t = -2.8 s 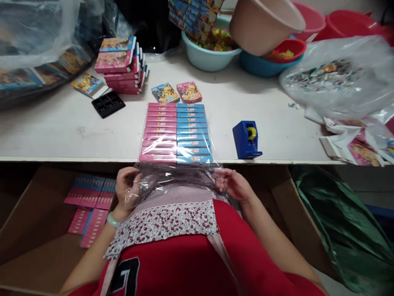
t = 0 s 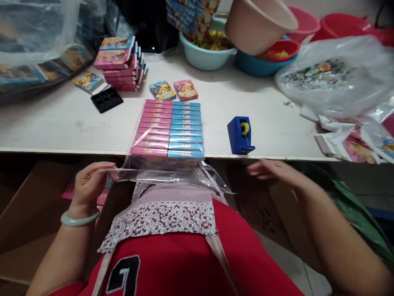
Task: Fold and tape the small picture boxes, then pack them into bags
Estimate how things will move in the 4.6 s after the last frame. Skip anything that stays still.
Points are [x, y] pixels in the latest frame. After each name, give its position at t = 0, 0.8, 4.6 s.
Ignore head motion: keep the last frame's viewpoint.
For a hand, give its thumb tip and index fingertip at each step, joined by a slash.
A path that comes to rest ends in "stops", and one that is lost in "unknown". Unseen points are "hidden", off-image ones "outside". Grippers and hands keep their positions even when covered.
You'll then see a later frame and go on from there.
clear bag of pink and blue boxes: [169, 131] [172, 132] [63, 222]
left hand: [108, 170]/[114, 164] [136, 183]/[134, 182] [51, 225]/[48, 216]
right hand: [240, 160]/[229, 173] [197, 188]/[202, 185] [108, 159]/[85, 151]

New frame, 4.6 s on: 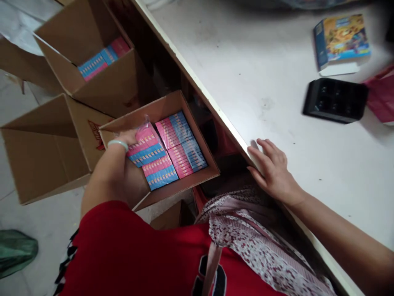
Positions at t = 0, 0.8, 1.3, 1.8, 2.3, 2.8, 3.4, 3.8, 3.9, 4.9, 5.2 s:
clear bag of pink and blue boxes: [144, 145] [142, 142] [144, 144] hidden hidden hidden hidden hidden hidden [179, 171] [179, 171]
left hand: [138, 141]/[139, 130] [152, 131]/[143, 127] [158, 147]/[154, 146] unknown
right hand: [247, 166]/[250, 146] [249, 166]/[247, 145] [249, 167]/[247, 145] [243, 162]/[237, 142] [256, 176]/[254, 160] outside/[386, 231] unknown

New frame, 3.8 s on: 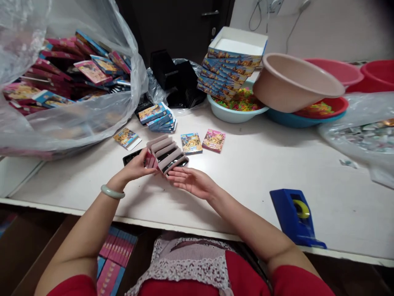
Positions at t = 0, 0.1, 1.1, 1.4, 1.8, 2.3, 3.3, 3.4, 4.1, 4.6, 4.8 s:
pink picture box: [175, 163] [178, 177] [199, 210] [209, 214] [210, 218] [211, 221] [231, 212] [232, 212] [231, 211] [217, 151] [214, 138]
pink picture box: [169, 155] [170, 157] [186, 184] [186, 184] [186, 184] [186, 184] [186, 184] [186, 184] [186, 184] [188, 191] [188, 190]
pink picture box: [164, 150] [166, 151] [183, 168] stops
pink picture box: [160, 145] [161, 146] [180, 161] stops
right hand: [176, 169]/[171, 170] [180, 179]/[174, 180] [211, 205]/[209, 191] [225, 206]/[222, 203] [224, 215]/[223, 214] [224, 227]/[219, 224] [320, 245]/[317, 249] [313, 248]/[312, 256] [237, 212]/[240, 193] unknown

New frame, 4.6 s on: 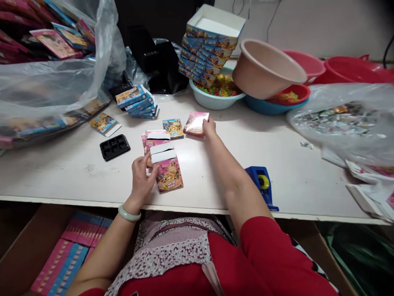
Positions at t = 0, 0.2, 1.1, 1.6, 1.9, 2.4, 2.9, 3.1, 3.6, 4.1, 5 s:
pink picture box: [197, 135] [195, 123] [197, 122] [197, 122] [197, 122] [197, 122] [197, 122] [197, 122] [197, 122] [197, 122] hidden
pink picture box: [167, 173] [168, 173] [182, 192] [182, 194] [182, 197] [181, 200] [191, 186] [192, 181] [192, 182] [194, 189] [196, 121]
pink picture box: [163, 151] [163, 151] [163, 151] [163, 151] [163, 151] [163, 151] [163, 151] [163, 151] [163, 151] [163, 151] [163, 173]
left hand: [157, 165]/[151, 153] [158, 167]/[154, 157] [171, 184]/[173, 177] [174, 185]/[175, 187] [173, 192]/[175, 192] [166, 203]/[176, 200] [180, 189]/[184, 185] [183, 186]/[186, 179] [183, 186]/[186, 178] [191, 191]/[198, 182] [155, 166]/[148, 153]

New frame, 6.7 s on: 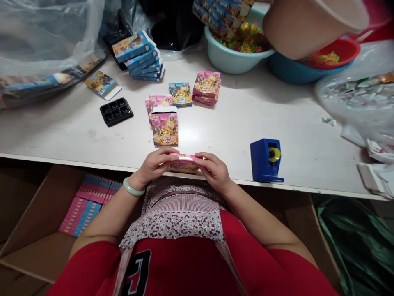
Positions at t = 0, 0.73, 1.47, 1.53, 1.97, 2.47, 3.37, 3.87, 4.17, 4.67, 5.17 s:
pink picture box: [184, 163] [197, 150] [205, 154] [201, 153] [199, 151] [203, 122] [210, 81] stops
pink picture box: [165, 128] [165, 128] [165, 128] [165, 128] [165, 128] [165, 132] [181, 157] [185, 162] stops
left hand: [174, 163]/[180, 159] [191, 152]/[192, 145] [195, 154]/[196, 150] [196, 155]/[199, 148] [193, 147]/[199, 141] [159, 130]/[151, 118] [170, 152]/[173, 147] [177, 156]/[179, 153] [179, 158]/[179, 158] [179, 152]/[178, 155] [177, 153]/[179, 154]
right hand: [199, 166]/[191, 162] [278, 173]/[276, 173] [226, 171]/[221, 166] [215, 163]/[210, 155] [201, 146]/[204, 133] unknown

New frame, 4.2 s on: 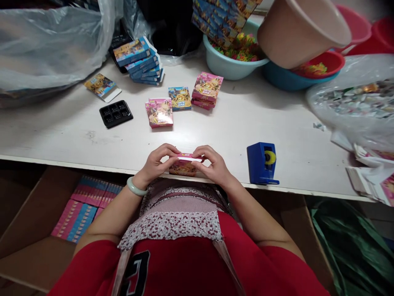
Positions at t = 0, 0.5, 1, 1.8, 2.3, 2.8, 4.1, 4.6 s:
pink picture box: [185, 165] [184, 165] [183, 165] [182, 167] [180, 165] [194, 151] [197, 153] [206, 82]
left hand: [178, 160]/[178, 159] [178, 153]/[178, 156] [177, 155]/[178, 155] [174, 163]/[180, 161] [175, 162]/[175, 152] [184, 153]/[186, 147] [194, 156]/[204, 147] [158, 108]/[150, 98]
right hand: [192, 162]/[192, 160] [191, 156]/[193, 156] [190, 157]/[191, 157] [195, 166]/[189, 163] [192, 166]/[187, 162] [279, 177]/[276, 172] [198, 150]/[199, 135] [214, 80]/[215, 82]

